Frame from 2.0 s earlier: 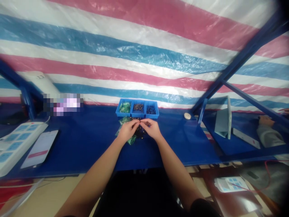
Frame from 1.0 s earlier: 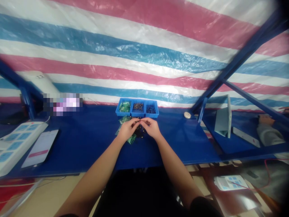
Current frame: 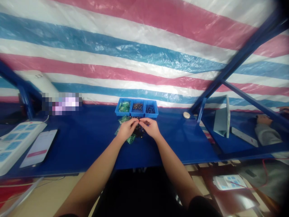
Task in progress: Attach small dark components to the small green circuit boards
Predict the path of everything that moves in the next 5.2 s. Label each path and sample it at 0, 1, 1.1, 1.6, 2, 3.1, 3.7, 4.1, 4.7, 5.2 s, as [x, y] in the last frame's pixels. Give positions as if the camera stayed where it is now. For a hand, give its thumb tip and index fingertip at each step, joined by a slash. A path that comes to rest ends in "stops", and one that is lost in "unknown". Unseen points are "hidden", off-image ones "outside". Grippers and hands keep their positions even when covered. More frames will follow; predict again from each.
right hand: [141, 123]/[140, 121] [140, 123]/[139, 121] [140, 123]/[139, 121] [140, 123]/[139, 121] [140, 123]/[139, 120] [141, 122]/[140, 120] [142, 121]/[141, 120] [142, 122]/[141, 121] [143, 123]/[142, 122] [142, 119]/[142, 113]

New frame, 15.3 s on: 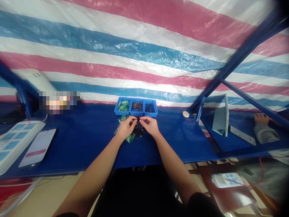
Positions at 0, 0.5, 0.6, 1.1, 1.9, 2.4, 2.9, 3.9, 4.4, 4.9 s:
small dark component: [138, 119] [138, 120] [138, 120] [138, 120] [138, 120] [138, 120] [152, 111] hidden hidden hidden
right hand: [141, 121]/[140, 119] [140, 121]/[140, 119] [140, 121]/[140, 119] [140, 121]/[140, 119] [141, 121]/[140, 119] [141, 121]/[140, 119] [153, 114]/[152, 111] [144, 125]/[143, 125] [140, 123]/[140, 123] [140, 124]/[139, 123]

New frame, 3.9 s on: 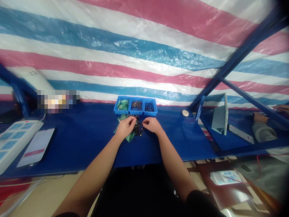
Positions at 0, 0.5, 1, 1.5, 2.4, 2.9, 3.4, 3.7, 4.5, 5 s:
right hand: [144, 124]/[143, 124] [140, 122]/[140, 122] [140, 123]/[138, 122] [140, 121]/[139, 119] stops

